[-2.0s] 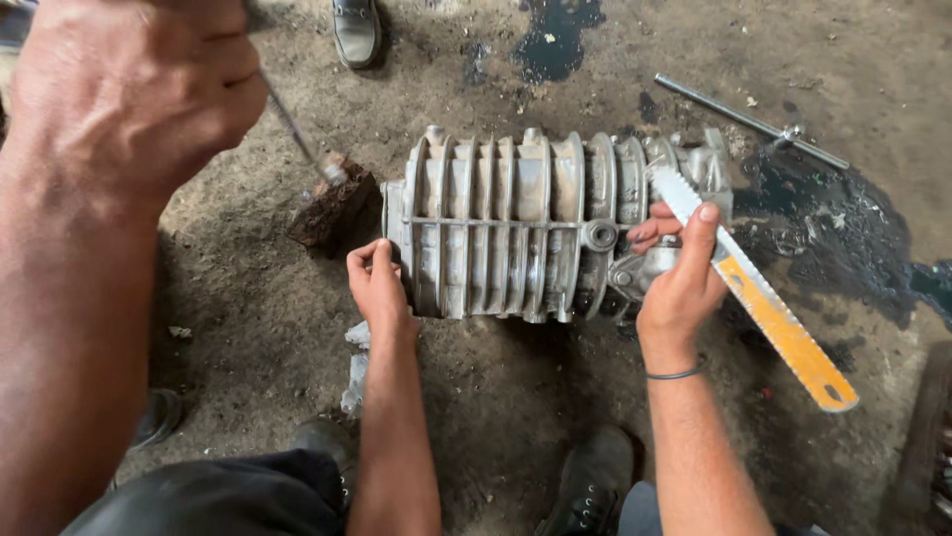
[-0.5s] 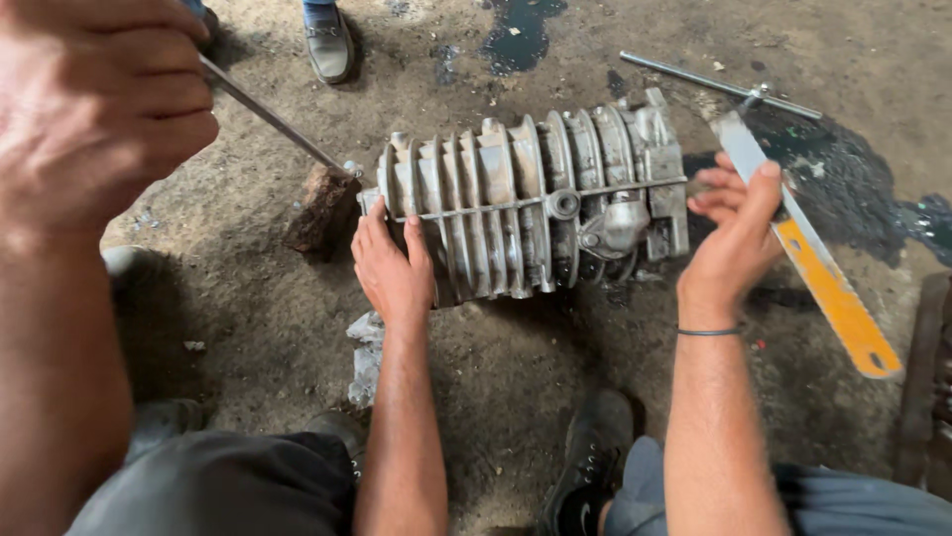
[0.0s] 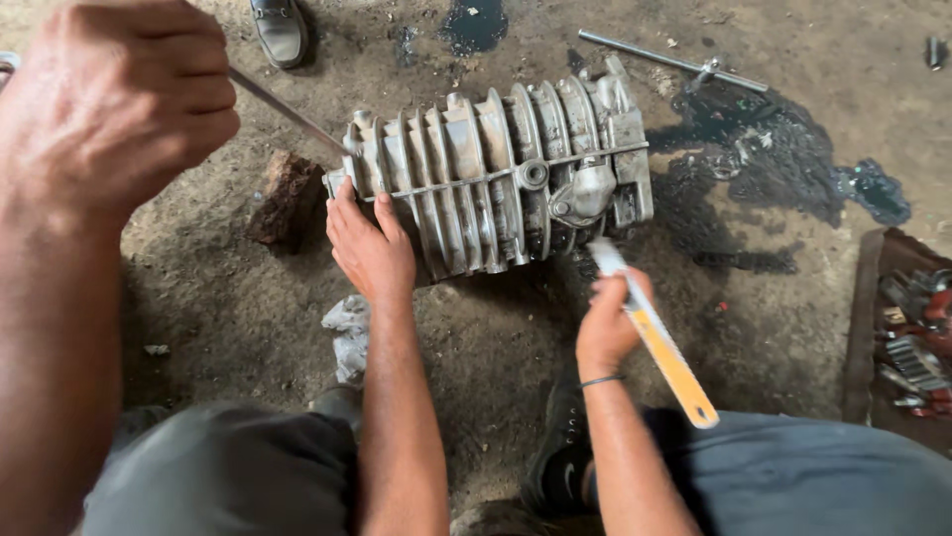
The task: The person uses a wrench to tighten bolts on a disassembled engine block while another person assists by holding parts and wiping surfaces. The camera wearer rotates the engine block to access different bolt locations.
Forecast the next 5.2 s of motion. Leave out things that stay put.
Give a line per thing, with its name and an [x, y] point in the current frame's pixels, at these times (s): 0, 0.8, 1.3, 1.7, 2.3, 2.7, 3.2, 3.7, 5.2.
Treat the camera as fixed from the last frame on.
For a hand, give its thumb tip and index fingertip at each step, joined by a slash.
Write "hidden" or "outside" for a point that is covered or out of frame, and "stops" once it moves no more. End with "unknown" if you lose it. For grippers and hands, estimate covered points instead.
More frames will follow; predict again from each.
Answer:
yellow and silver hacksaw blade: [653, 332] [610, 320] [599, 324] [600, 320] [622, 303] [684, 260] [615, 306] [623, 301] [621, 299]
right hand: [616, 273]/[609, 270] [598, 251]/[598, 239] [588, 258]/[589, 247] [582, 259]/[583, 250] [599, 250]/[600, 245] [628, 242]/[618, 248] [582, 256]/[582, 247] [579, 249]/[577, 250] [577, 248]/[579, 243]

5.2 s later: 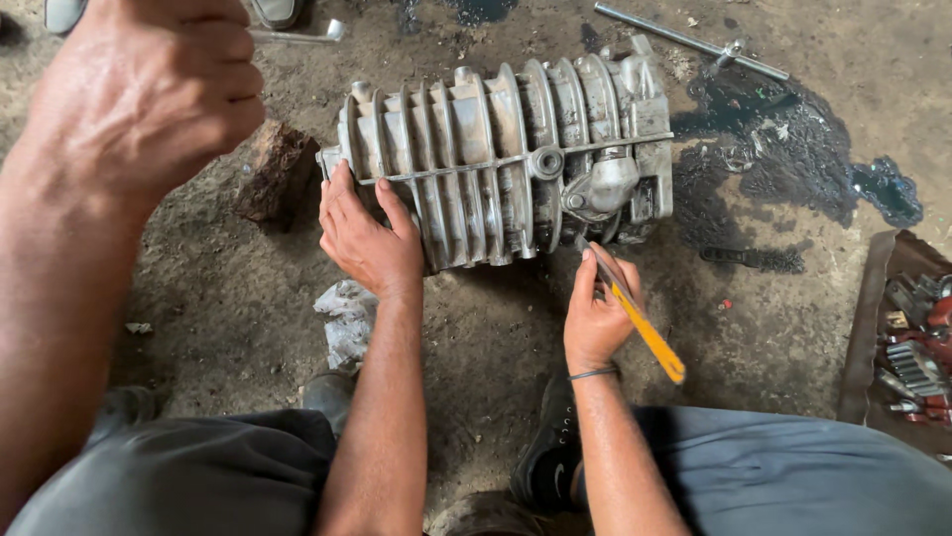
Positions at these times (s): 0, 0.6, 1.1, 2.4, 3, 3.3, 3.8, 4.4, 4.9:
yellow and silver hacksaw blade: [634, 311] [692, 276] [679, 285] [716, 274] [738, 257] [734, 266] [690, 247] [659, 286] [694, 256]
right hand: [591, 254]/[593, 248] [610, 239]/[600, 244] [599, 241]/[590, 237] [649, 232]/[634, 240] [652, 222]/[630, 236] [648, 224]/[627, 241] [623, 224]/[607, 238] [619, 239]/[611, 246] [612, 235]/[599, 248]

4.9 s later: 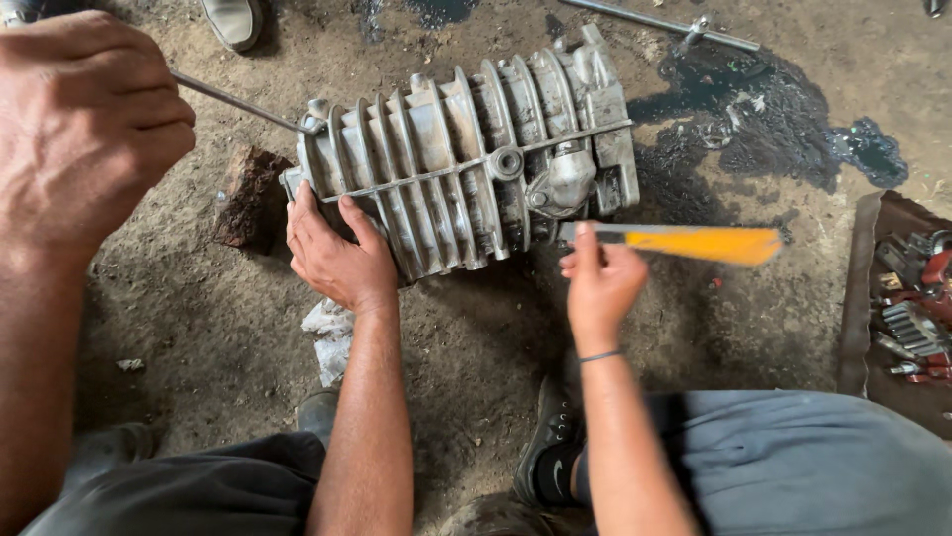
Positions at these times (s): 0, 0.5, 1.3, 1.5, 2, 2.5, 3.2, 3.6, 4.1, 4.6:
yellow and silver hacksaw blade: [666, 240] [707, 246] [745, 217] [735, 226] [752, 253] [633, 308] [605, 289] [698, 285] [697, 288] [723, 289]
right hand: [582, 227]/[573, 242] [629, 212]/[624, 218] [650, 194]/[632, 226] [645, 189]/[627, 221] [662, 195]/[655, 185] [620, 226]/[624, 244] [611, 203]/[613, 215] [629, 217]/[619, 243] [629, 209]/[620, 221] [685, 207]/[667, 225]

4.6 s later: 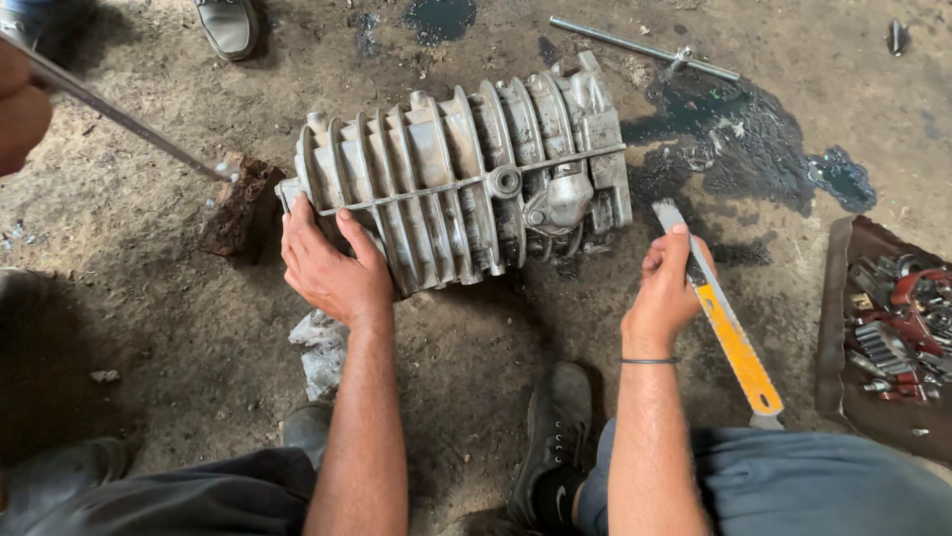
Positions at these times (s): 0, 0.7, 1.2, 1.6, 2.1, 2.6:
yellow and silver hacksaw blade: [717, 308] [594, 324] [642, 341] [653, 349] [759, 298] [752, 252]
right hand: [681, 228]/[663, 245] [590, 266]/[589, 269] [616, 283]/[618, 289] [604, 289]/[594, 303] [699, 233]/[681, 248] [641, 223]/[634, 245]

